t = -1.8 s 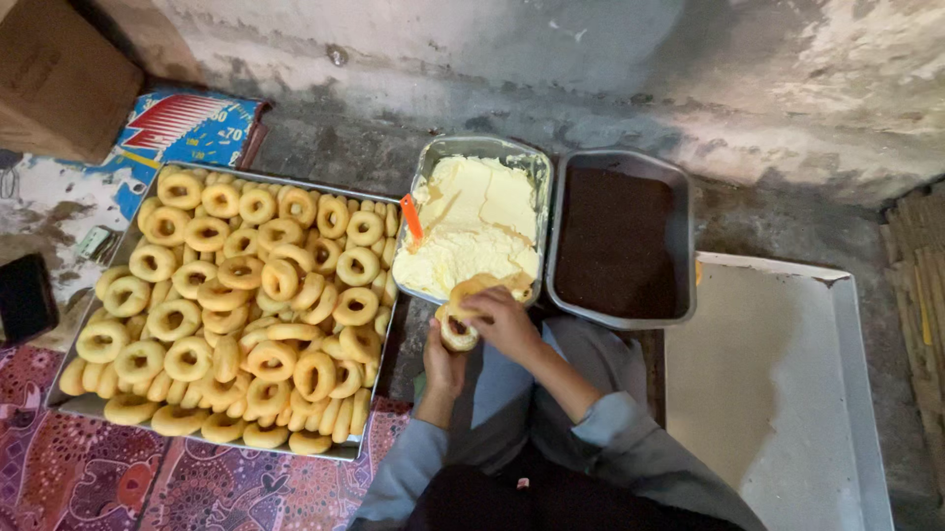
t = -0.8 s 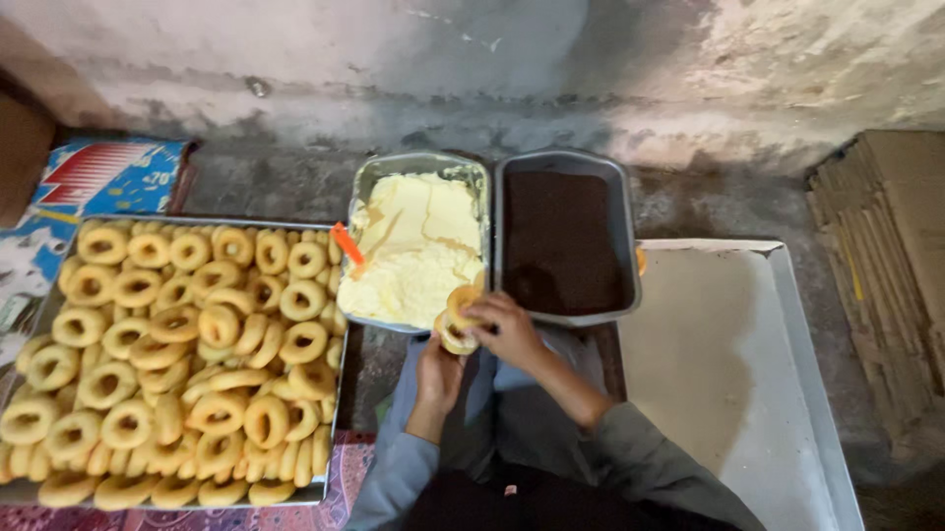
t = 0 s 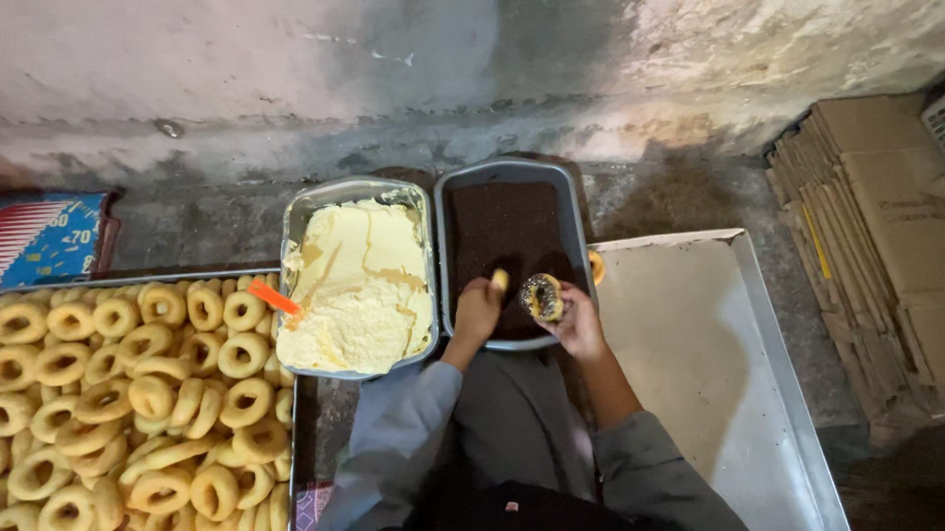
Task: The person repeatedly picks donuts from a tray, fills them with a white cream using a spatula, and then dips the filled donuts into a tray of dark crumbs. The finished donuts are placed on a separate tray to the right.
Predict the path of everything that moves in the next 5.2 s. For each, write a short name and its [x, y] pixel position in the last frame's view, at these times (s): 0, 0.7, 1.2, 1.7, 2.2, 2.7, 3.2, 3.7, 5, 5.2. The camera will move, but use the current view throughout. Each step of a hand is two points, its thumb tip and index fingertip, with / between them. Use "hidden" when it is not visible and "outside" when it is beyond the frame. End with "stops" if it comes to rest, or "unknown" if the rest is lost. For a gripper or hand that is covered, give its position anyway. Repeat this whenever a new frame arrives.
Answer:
ring donut: [499, 282] [520, 287] [637, 278] [611, 264] stops
ring donut: [542, 298] [521, 306] [629, 293] [607, 280] [613, 285] stops
ring donut: [260, 440] [260, 440] [260, 440] [260, 440] [243, 402] [364, 440] [395, 445] [346, 440] [373, 342] [346, 393]
ring donut: hidden hidden hidden hidden hidden [301, 457] [367, 466] [305, 463] [341, 411] [339, 418]
left hand: [495, 284]/[492, 292] [499, 293]/[513, 284] [409, 374]/[411, 360] [339, 470]/[343, 454] [263, 425]/[229, 407] [353, 448]/[332, 417] [363, 441]/[386, 417] [297, 445]/[328, 423] [330, 409]/[346, 383] [323, 405]/[348, 376]
right hand: [563, 292]/[553, 282] [535, 286]/[540, 275] [646, 271]/[655, 279] [627, 258]/[641, 264] [643, 348]/[658, 350] [404, 460]/[410, 407] [394, 441]/[391, 423] [356, 469]/[347, 441] [377, 363]/[365, 353] [361, 414]/[350, 401]

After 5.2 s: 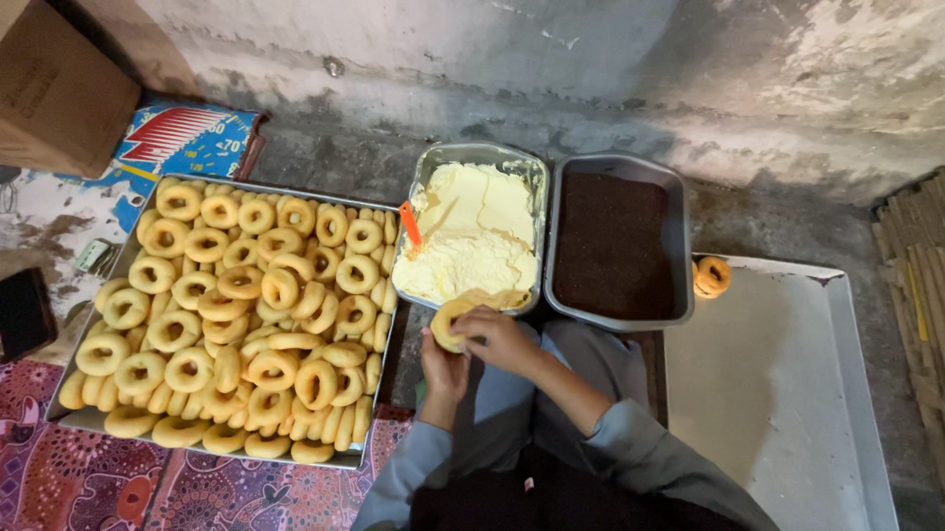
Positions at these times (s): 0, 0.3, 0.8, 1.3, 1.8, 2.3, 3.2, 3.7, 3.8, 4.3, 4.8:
ring donut: [461, 316] [502, 277] [530, 286] [628, 286] [637, 259] [692, 288] [741, 275] [747, 281] stops
ring donut: [449, 336] [458, 328] [496, 319] [592, 277] [595, 277] [673, 298] [716, 297] [740, 296] stops
left hand: [423, 329]/[448, 311] [429, 331]/[450, 314] [474, 319]/[493, 308] [591, 282]/[584, 277] [581, 276]/[597, 271] [621, 288]/[624, 274] [611, 363]/[605, 365] [604, 370]/[604, 368] [602, 368]/[601, 367] [605, 354]/[603, 359] [516, 349]/[537, 358]
right hand: [464, 340]/[457, 326] [495, 298]/[490, 287] [532, 315]/[530, 296] [637, 286]/[635, 276] [646, 277]/[646, 260] [711, 295]/[702, 290] [742, 276]/[778, 285] [575, 223]/[583, 208] [568, 249]/[566, 229] [618, 273]/[623, 260] [607, 287]/[613, 274]

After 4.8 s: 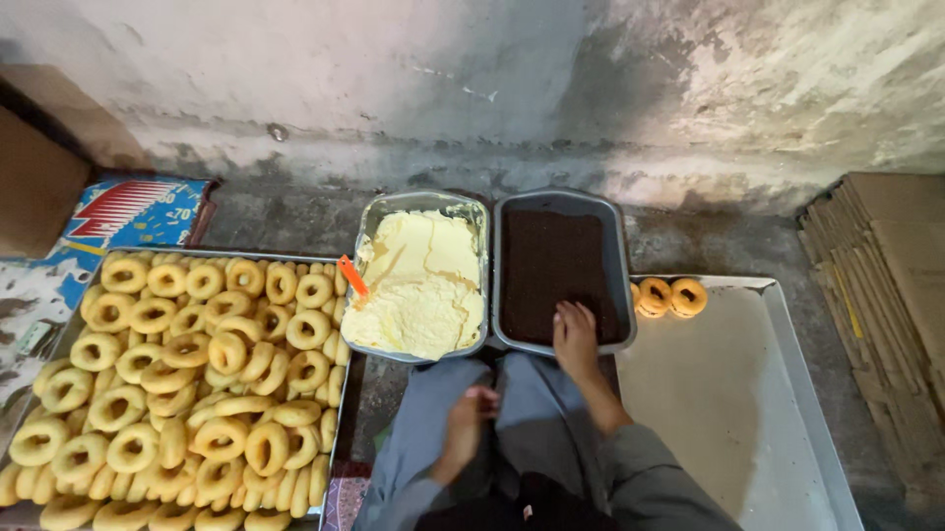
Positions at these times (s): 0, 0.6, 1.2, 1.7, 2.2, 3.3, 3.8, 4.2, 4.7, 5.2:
ring donut: [267, 447] [291, 423] [316, 399] [407, 409] [391, 401] [402, 380] [412, 373] [480, 351] [544, 301] [553, 287]
ring donut: hidden hidden [343, 383] [422, 392] [418, 325] [433, 324] [445, 347] [533, 304] [583, 307] [549, 306]
left hand: [471, 388]/[493, 395] [305, 435]/[253, 426] [347, 412]/[333, 395] [387, 400]/[403, 387] [378, 396]/[376, 387] [375, 380]/[393, 362] [381, 370]/[410, 352] [456, 347]/[478, 338] [550, 307]/[540, 291] [532, 299]/[545, 289]
right hand: [553, 317]/[558, 303] [551, 345]/[585, 317] [453, 380]/[450, 364] [431, 411]/[429, 385] [420, 343]/[410, 332] [429, 342]/[422, 331] [444, 366]/[438, 354] [537, 310]/[537, 301] [606, 312]/[601, 304] [564, 295]/[570, 277]

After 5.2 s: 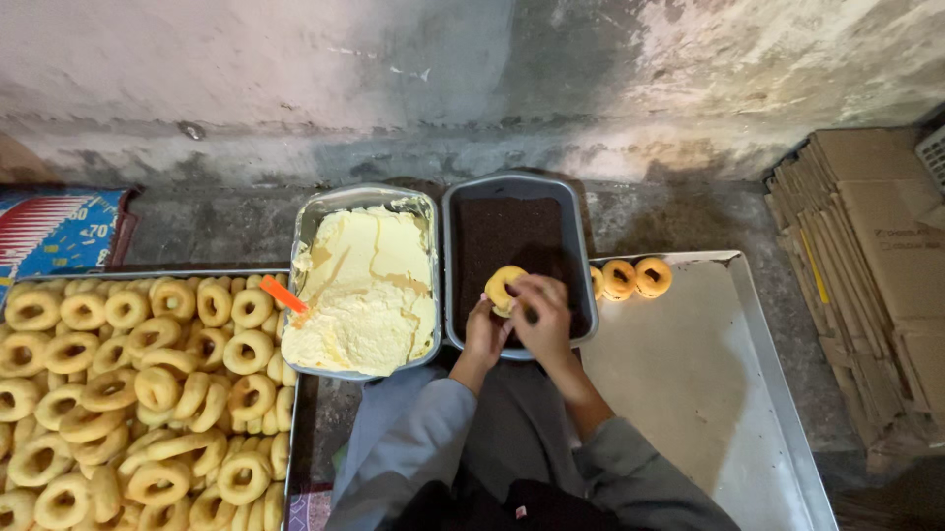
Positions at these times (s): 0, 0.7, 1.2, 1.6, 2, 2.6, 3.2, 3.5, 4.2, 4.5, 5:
ring donut: [506, 288] [616, 327] [603, 320] [600, 331] stops
ring donut: [505, 307] [609, 342] hidden hidden hidden hidden hidden hidden hidden hidden hidden
ring donut: hidden hidden [131, 401] [140, 405] [355, 469] [357, 428] [357, 401] [356, 409] [360, 398] [362, 403] [416, 373]
ring donut: hidden hidden hidden hidden [376, 423] [373, 382] [382, 343] [362, 385] [378, 366] [377, 349] [446, 333]
left hand: [488, 297]/[502, 285] [431, 371]/[439, 375] [217, 474]/[195, 471] [206, 405]/[179, 390] [346, 433]/[343, 414] [333, 411]/[353, 399] [331, 397]/[360, 375] [340, 397]/[366, 375] [337, 395]/[361, 375] [341, 398]/[365, 378] [398, 367]/[418, 353]
right hand: [517, 297]/[522, 278] [627, 322]/[627, 320] [602, 318]/[618, 324] [595, 326]/[620, 321] [385, 432]/[381, 400] [378, 412]/[363, 392] [386, 367]/[374, 354] [371, 412]/[357, 402] [385, 391]/[369, 378] [376, 376]/[368, 363] [451, 346]/[445, 329]

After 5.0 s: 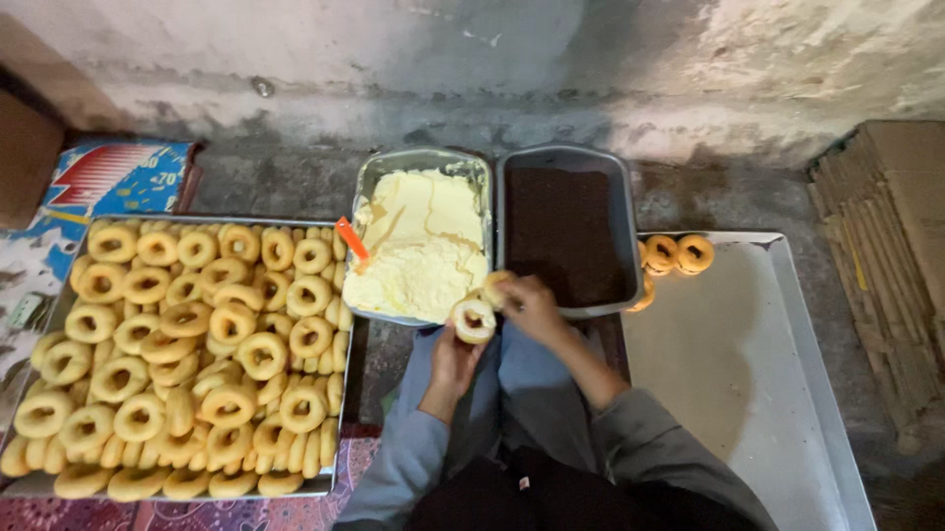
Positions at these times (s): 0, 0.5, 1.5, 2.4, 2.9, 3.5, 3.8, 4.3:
ring donut: [472, 320] [547, 276] [650, 298] [640, 334] stops
ring donut: [499, 288] [587, 271] [640, 312] hidden hidden hidden hidden hidden
ring donut: [261, 355] [261, 355] [261, 355] [261, 355] [259, 354] [501, 350] [446, 384] [422, 296]
ring donut: [227, 406] [227, 406] [227, 406] [227, 406] [219, 398] [443, 386] [432, 388] [388, 358]
left hand: [449, 319]/[468, 309] [551, 271]/[543, 262] [542, 261]/[549, 256] [298, 394]/[264, 395] [284, 369]/[258, 359] [437, 389]/[420, 363] [408, 374]/[431, 355] [359, 364]/[384, 342]
right hand: [504, 300]/[499, 284] [607, 273]/[601, 263] [663, 304]/[658, 296] [663, 337]/[691, 344] [622, 344]/[627, 338] [499, 342]/[499, 328] [448, 392]/[449, 379] [424, 320]/[415, 306]

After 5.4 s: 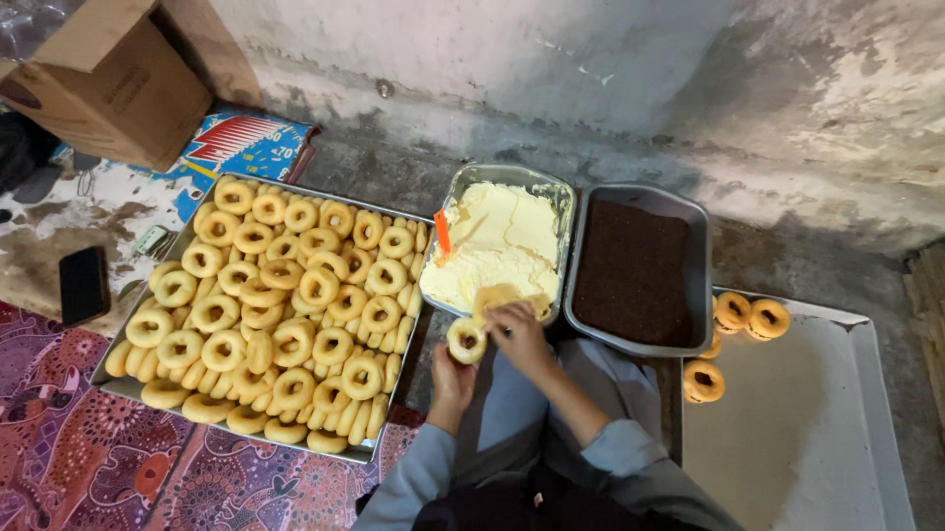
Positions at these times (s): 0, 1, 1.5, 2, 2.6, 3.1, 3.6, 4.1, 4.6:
ring donut: [496, 302] [484, 314] [517, 315] [650, 310] [618, 299] [710, 378] hidden hidden hidden
ring donut: [467, 339] [467, 339] [496, 337] [612, 292] [629, 278] [730, 366] [709, 427] stops
ring donut: [362, 378] [362, 378] [362, 378] [362, 378] [362, 378] [362, 378] [362, 378] [362, 375] [396, 364]
ring donut: [332, 347] [332, 347] [332, 347] [332, 347] [332, 347] [332, 347] [332, 347] [331, 347] [360, 360]
left hand: [446, 339]/[463, 325] [447, 335]/[467, 324] [481, 331]/[499, 321] [606, 289]/[602, 282] [601, 286]/[617, 284] [597, 297]/[607, 292] [465, 377]/[468, 375] [359, 374]/[324, 348] [403, 372]/[380, 346]
right hand: [491, 327]/[487, 314] [481, 344]/[476, 327] [516, 341]/[513, 327] [667, 306]/[661, 298] [629, 298]/[633, 281] [730, 369]/[735, 365] [707, 420]/[707, 421] [714, 411]/[760, 429] [540, 389]/[551, 367]

